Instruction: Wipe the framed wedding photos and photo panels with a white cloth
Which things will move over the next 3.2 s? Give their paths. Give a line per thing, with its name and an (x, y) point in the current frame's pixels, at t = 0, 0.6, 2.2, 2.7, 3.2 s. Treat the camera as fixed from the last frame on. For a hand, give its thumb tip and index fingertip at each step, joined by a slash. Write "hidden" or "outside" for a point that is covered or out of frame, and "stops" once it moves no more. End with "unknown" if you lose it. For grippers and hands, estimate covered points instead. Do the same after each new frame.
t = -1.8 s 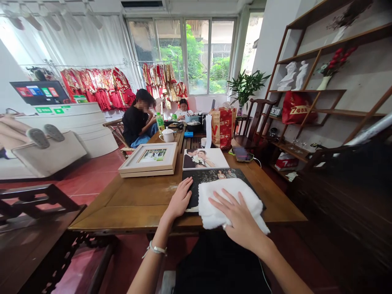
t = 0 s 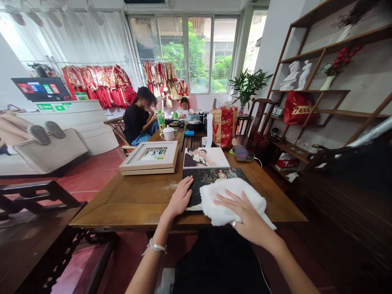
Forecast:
white cloth: (233, 203) (216, 191) (226, 199) (230, 199) (120, 194)
left hand: (190, 190)/(196, 179) (189, 189)/(195, 180) (181, 186)/(185, 178) (207, 217)/(195, 188) (108, 214)/(106, 211)
right hand: (237, 223)/(214, 202) (210, 207)/(194, 195) (244, 216)/(229, 196) (238, 205)/(235, 189) (264, 207)/(261, 195)

